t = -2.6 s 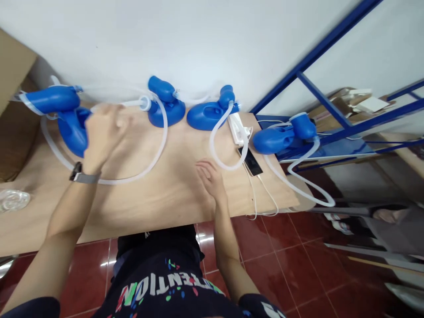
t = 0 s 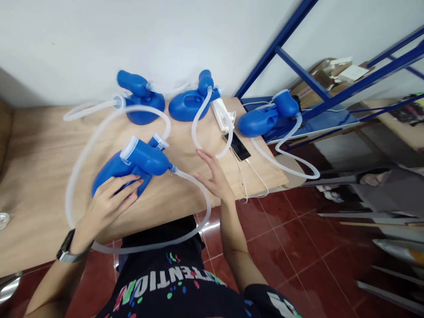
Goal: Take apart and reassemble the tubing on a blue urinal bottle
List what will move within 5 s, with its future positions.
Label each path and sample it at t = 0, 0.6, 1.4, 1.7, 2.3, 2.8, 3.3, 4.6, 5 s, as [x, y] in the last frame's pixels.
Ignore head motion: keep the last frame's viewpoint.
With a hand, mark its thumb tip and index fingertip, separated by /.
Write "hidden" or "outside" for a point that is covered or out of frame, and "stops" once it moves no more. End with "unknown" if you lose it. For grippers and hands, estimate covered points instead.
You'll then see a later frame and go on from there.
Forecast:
blue urinal bottle: [121, 175] [143, 175] [136, 141] stops
blue funnel cup with handle: [148, 158] [164, 146] [150, 102] [153, 106] [167, 117] [176, 123] [162, 131] [183, 112] [186, 111]
translucent white hose: [132, 250] [159, 246] [150, 188] stops
translucent lid with tab: [129, 148] [153, 130] [135, 86] [140, 95] [154, 111] [164, 118] hidden [137, 123] [171, 155]
white plastic ring: hidden hidden [138, 90] [143, 99] [156, 112] [167, 119] hidden [175, 104] [179, 102]
left hand: [133, 192]/[141, 184] [147, 168]/[154, 164] [133, 110]/[125, 95] [137, 107]/[143, 105] [141, 123]/[149, 119] [157, 134]/[160, 112] [150, 115]/[154, 112] [148, 120]/[141, 110] [172, 153]/[176, 153]
right hand: [191, 176]/[192, 153] [164, 161]/[164, 137] [167, 123]/[157, 95] [155, 129]/[154, 93] [164, 135]/[160, 101] [172, 144]/[167, 109] [165, 144]/[149, 118] [176, 135]/[183, 95] [181, 130]/[185, 95]

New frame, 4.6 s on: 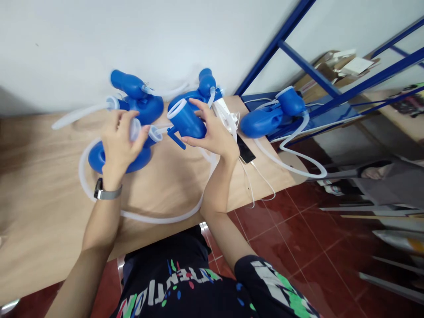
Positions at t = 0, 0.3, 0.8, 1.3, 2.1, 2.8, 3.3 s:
blue funnel cup with handle: [187, 120] [192, 119] [180, 136] [173, 132] [159, 123] [122, 118] [121, 118]
translucent white hose: [156, 221] [156, 221] [156, 221] [156, 221] [155, 221] [151, 210] [151, 212]
translucent lid with tab: [135, 130] [173, 160] [167, 157] stops
white plastic ring: [176, 109] [181, 106] [162, 129] [140, 146] [163, 152] stops
left hand: [147, 127]/[139, 116] [174, 158]/[178, 158] [170, 139]/[158, 142] [152, 161]/[138, 168] [154, 147]/[141, 104] [98, 123]/[92, 94] [106, 118]/[88, 97]
right hand: [179, 142]/[185, 98] [184, 137]/[187, 98] [175, 151]/[166, 116] unknown

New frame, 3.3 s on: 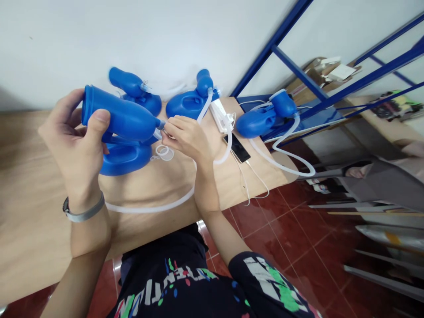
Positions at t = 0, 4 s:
translucent white hose: [151, 209] [149, 234]
right hand: [163, 128]/[162, 137] [182, 131]/[183, 124]

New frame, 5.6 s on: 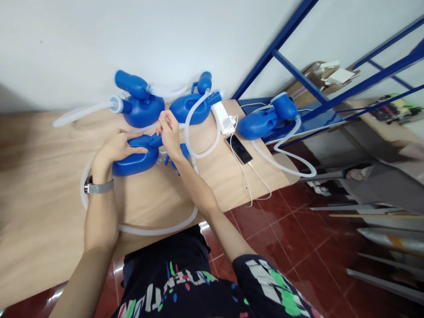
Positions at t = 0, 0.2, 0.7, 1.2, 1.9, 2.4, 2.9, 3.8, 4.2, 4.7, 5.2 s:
blue urinal bottle: [134, 156] [135, 156] [129, 154] [127, 154] [127, 154] [127, 155] [127, 156] [128, 157] [125, 155] [116, 152] [105, 149]
blue funnel cup with handle: [178, 155] [178, 155] [178, 155] [178, 155] [178, 155] [178, 155] [178, 155] [178, 155] [178, 155] [178, 155] [186, 164]
white plastic ring: [157, 131] [157, 131] [157, 131] [154, 131] [153, 131] [153, 132] [153, 132] [154, 132] [158, 134] [161, 136] [165, 137]
left hand: [146, 150]/[142, 135] [146, 150]/[144, 136] [137, 148]/[134, 134] stops
right hand: [149, 110]/[149, 123] [170, 102]/[162, 116] [180, 129]/[179, 123] [151, 123]/[155, 137] [145, 125]/[157, 136] [147, 128]/[153, 137] [146, 126]/[155, 136] [149, 115]/[160, 130] [169, 118]/[180, 128] [163, 142]/[162, 137] [171, 158]/[176, 139]

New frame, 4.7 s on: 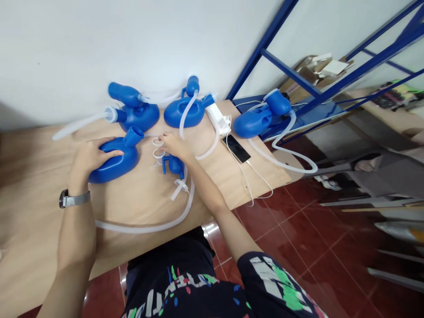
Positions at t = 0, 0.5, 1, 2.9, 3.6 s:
blue urinal bottle: [114, 160] [103, 158] stops
blue funnel cup with handle: [175, 165] [178, 166] [176, 148] [156, 157] [160, 165]
white plastic ring: [159, 153] [159, 153] [154, 146] [147, 147] hidden
left hand: [121, 149]/[113, 139] [146, 154]/[153, 147] [161, 147]/[161, 144] [154, 147]/[153, 146] [157, 146]/[154, 145]
right hand: [160, 147]/[159, 143] [168, 163]/[172, 144] [174, 161]/[166, 132] [156, 161]/[148, 148] [164, 150]/[158, 144]

